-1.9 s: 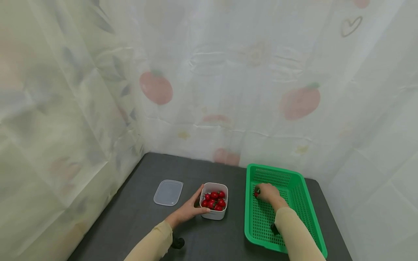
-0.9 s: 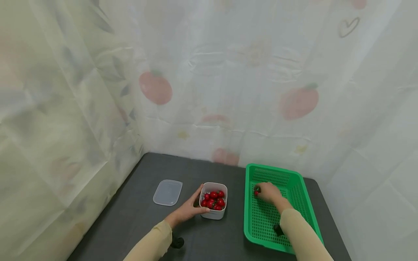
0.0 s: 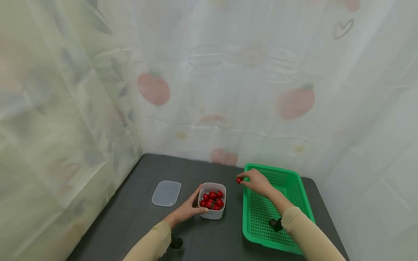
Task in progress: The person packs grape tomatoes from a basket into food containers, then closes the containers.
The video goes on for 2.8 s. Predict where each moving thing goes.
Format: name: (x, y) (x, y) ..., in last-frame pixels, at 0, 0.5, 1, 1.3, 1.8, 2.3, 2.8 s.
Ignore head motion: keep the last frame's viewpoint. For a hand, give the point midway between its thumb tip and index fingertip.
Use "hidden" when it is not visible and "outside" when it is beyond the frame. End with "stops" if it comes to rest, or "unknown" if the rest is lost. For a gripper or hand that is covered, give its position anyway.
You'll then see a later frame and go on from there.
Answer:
red grape tomato: (239, 180) (223, 186) (211, 193) (207, 196) (206, 197) (206, 196) hidden
left hand: (199, 198) (199, 197) (199, 197) (199, 197) (199, 197) (197, 197) (179, 191)
right hand: (234, 181) (218, 187) (207, 194) (204, 196) (204, 196) (206, 190) (196, 189)

